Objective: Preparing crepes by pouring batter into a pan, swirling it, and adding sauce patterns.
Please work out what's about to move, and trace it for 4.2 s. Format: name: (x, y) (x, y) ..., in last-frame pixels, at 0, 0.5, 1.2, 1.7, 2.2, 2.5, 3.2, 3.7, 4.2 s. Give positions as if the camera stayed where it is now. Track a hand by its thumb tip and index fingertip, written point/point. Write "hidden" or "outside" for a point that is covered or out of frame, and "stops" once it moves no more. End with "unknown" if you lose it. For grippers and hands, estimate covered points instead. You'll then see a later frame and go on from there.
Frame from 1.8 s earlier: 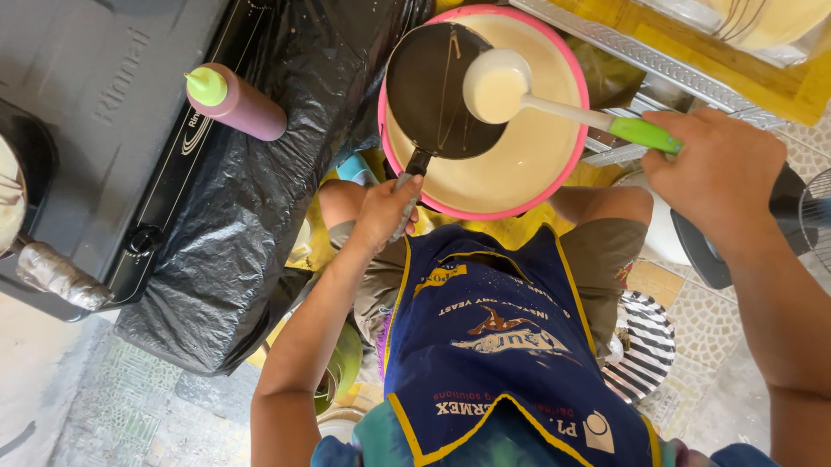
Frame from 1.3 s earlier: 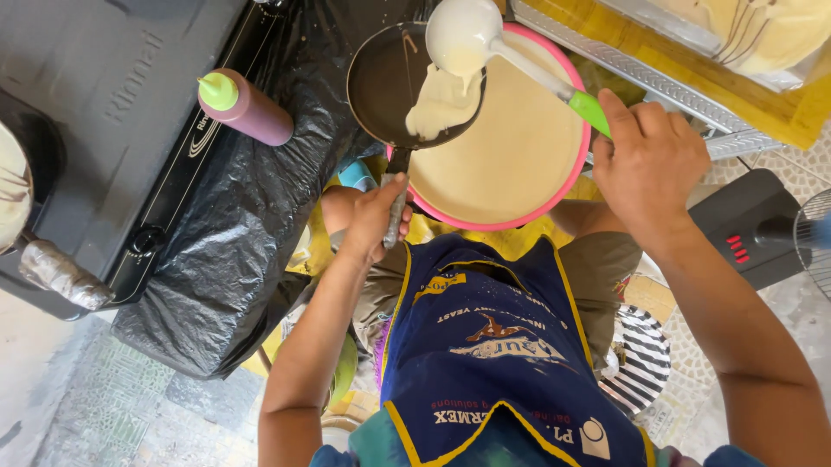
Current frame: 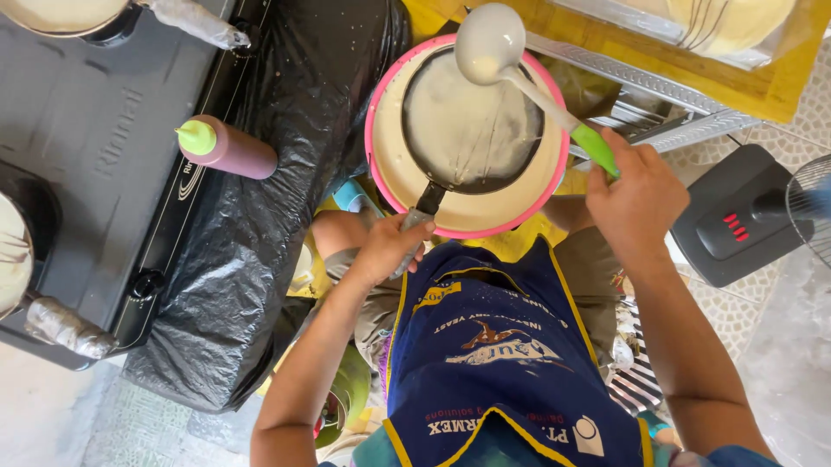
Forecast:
black crepe pan with wrapped handle: (473, 121) (470, 131) (456, 122) (472, 135) (456, 121) (411, 109) outside outside outside
black crepe pan with wrapped handle: (65, 10) (65, 10) (65, 10) (65, 10) (65, 10) (65, 10) outside outside outside
ladle with green handle: (545, 101) (557, 124) (574, 140) (548, 186) (534, 209) (555, 212) stops
left hand: (433, 224)/(427, 239) (433, 221)/(433, 241) (415, 219)/(386, 229) (379, 216)/(373, 201) (395, 208)/(379, 212) (412, 216)/(400, 224) (201, 15)/(224, 37) (141, 20)/(191, 12) (391, 188)/(433, 197)
right hand: (600, 166)/(607, 130) (607, 174)/(617, 143) (611, 184)/(616, 161) (580, 213)/(575, 200) (540, 214)/(545, 206) (456, 156)/(463, 144) outside (719, 115)/(666, 101) (725, 81)/(790, 32)

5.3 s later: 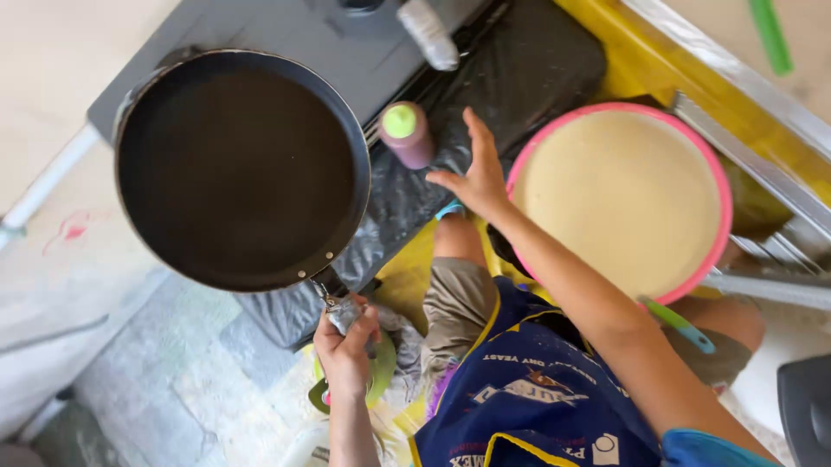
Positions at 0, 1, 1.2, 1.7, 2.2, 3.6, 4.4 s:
black crepe pan with wrapped handle: (241, 170) (621, 258) (620, 253) (401, 185) (448, 187) (635, 198) (608, 165)
ladle with green handle: (671, 320) (671, 320) (671, 320) (671, 320) hidden (694, 243) (688, 225)
sauce squeeze bottle with green cap: (408, 135) (697, 351) (723, 343) (534, 152) hidden (434, 133) (434, 133)
left hand: (375, 308)/(367, 305) (564, 332)/(547, 344) (562, 333)/(546, 345) (429, 319)/(426, 343) (449, 317)/(443, 327) (553, 247)/(537, 271) (563, 263)/(565, 281)
right hand: (431, 175)/(464, 120) (656, 339)/(689, 291) (674, 338)/(707, 298) (509, 171)/(543, 118) (541, 231)/(551, 199) (771, 317)/(780, 281) (772, 314)/(763, 275)

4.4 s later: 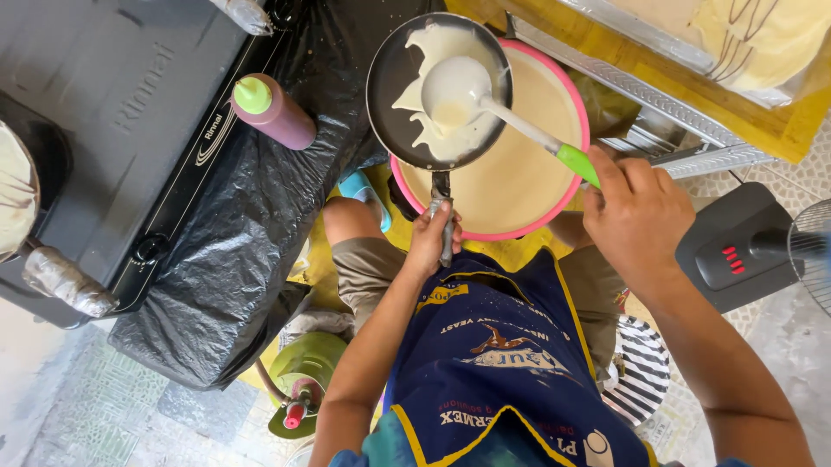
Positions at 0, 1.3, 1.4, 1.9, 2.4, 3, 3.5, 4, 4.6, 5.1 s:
black crepe pan with wrapped handle: (13, 191) (13, 191) (13, 191) (13, 191) (13, 191) (13, 191) outside outside outside outside
black crepe pan with wrapped handle: (439, 91) (483, 131) (469, 126) (479, 137) (493, 135) (481, 132) (430, 115) outside (1, 191) (1, 191)
ladle with green handle: (522, 126) (594, 127) (584, 147) (561, 193) (552, 226) stops
left hand: (447, 203)/(456, 220) (450, 216)/(435, 233) (431, 212)/(404, 218) (414, 204)/(386, 195) (433, 217)/(409, 225) (434, 229)/(423, 227) (386, 226)/(397, 243) (64, 249)/(106, 254) unknown
right hand: (610, 183)/(591, 150) (633, 188)/(646, 162) (629, 199)/(637, 173) (601, 231)/(594, 210) (568, 240)/(569, 230) (355, 274)/(351, 263) outside/(15, 269) (485, 129)/(444, 119) (780, 153)/(786, 133) (759, 120)/(810, 74)

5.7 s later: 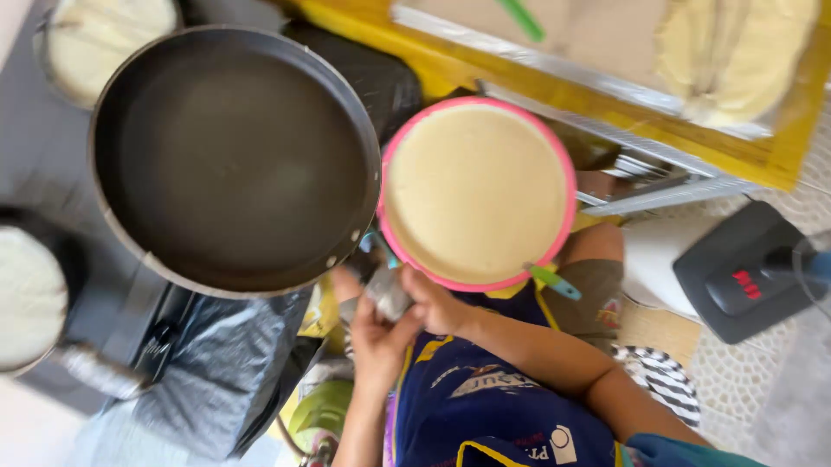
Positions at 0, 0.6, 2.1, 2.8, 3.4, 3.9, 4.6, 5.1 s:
black crepe pan with wrapped handle: (235, 161) (232, 288) (186, 289) (412, 215) (428, 196) (437, 178) (419, 165) (491, 204)
ladle with green handle: (551, 279) hidden hidden (551, 266) (593, 209) (517, 196) (503, 203) (528, 194)
sauce squeeze bottle with green cap: (285, 196) (305, 188) (322, 185) (278, 196) stops
left hand: (423, 311)/(401, 289) (309, 399)/(311, 395) (290, 397)/(294, 405) (403, 332)/(394, 329) (392, 290)/(371, 289) (408, 260)/(408, 280) (431, 275)/(441, 280) (457, 273)/(452, 295)
right hand: (408, 269)/(386, 303) (284, 202)/(300, 152) (303, 206)/(311, 153) (535, 280)/(563, 278) (664, 240)/(667, 225) (592, 251)/(586, 221) (590, 269)/(572, 240) (580, 254)/(588, 228)

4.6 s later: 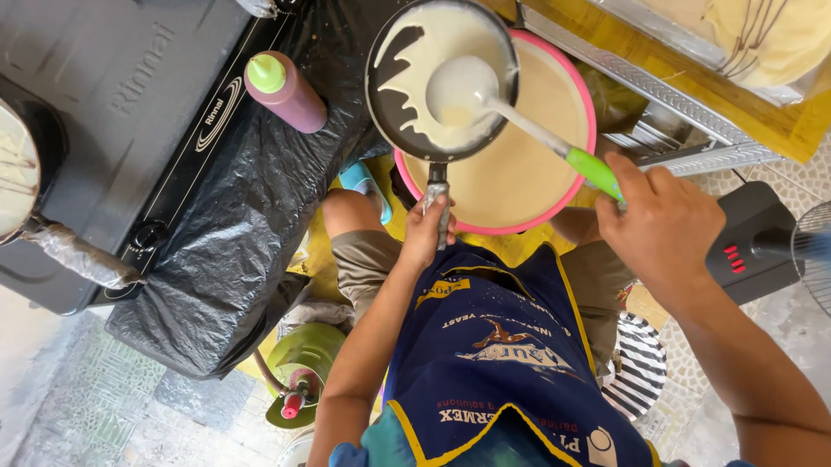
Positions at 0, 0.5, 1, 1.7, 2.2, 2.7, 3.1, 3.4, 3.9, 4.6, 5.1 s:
black crepe pan with wrapped handle: (257, 6) (257, 6) (257, 6) (257, 6) (257, 6) (257, 6) (257, 6) outside outside outside outside
black crepe pan with wrapped handle: (441, 80) (512, 130) (519, 125) (494, 126) (499, 123) (499, 106) (476, 116) (462, 62) outside outside outside
ladle with green handle: (530, 127) (549, 128) (570, 140) (566, 183) (556, 211) (552, 219) (561, 226) stops
left hand: (444, 198)/(451, 206) (472, 195)/(463, 220) (468, 215)/(469, 232) (419, 195)/(400, 182) (429, 195)/(409, 190) (430, 192)/(410, 194) (437, 191)/(421, 193) (430, 161)/(433, 179) outside (436, 130)/(486, 147) (511, 168)/(518, 165)
right hand: (621, 190)/(610, 156) (605, 183)/(617, 157) (646, 209)/(650, 176) (614, 224)/(617, 198) (582, 233)/(578, 211) (519, 216)/(543, 213) outside outside (670, 27)/(635, 11) (787, 132)/outside (774, 106)/(822, 73)

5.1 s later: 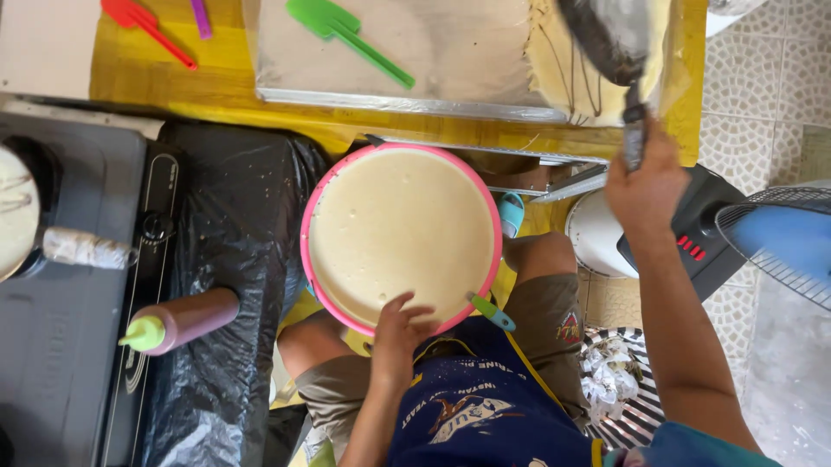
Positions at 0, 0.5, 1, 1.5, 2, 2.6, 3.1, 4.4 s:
black crepe pan with wrapped handle: (605, 29) outside outside (396, 325) (326, 341) (139, 459) (315, 344) (274, 351)
ladle with green handle: (488, 310) (488, 310) (488, 310) (488, 310) (488, 310) (479, 301) (471, 294) (394, 249)
sauce squeeze bottle with green cap: (183, 320) (195, 319) (208, 317) (463, 330) (456, 333) (287, 337) (170, 339) (170, 339)
left hand: (401, 310)/(412, 295) outside/(249, 463) outside (410, 412)/(409, 424) (361, 442)/(369, 449) outside (354, 402)/(350, 417) (319, 370)/(340, 378)
right hand: (616, 163)/(637, 131) (263, 350)/(267, 341) (187, 342)/(190, 296) (429, 366)/(442, 306) (401, 344)/(418, 305) (216, 317)/(193, 308) (488, 309)/(499, 312) (485, 297)/(455, 272)

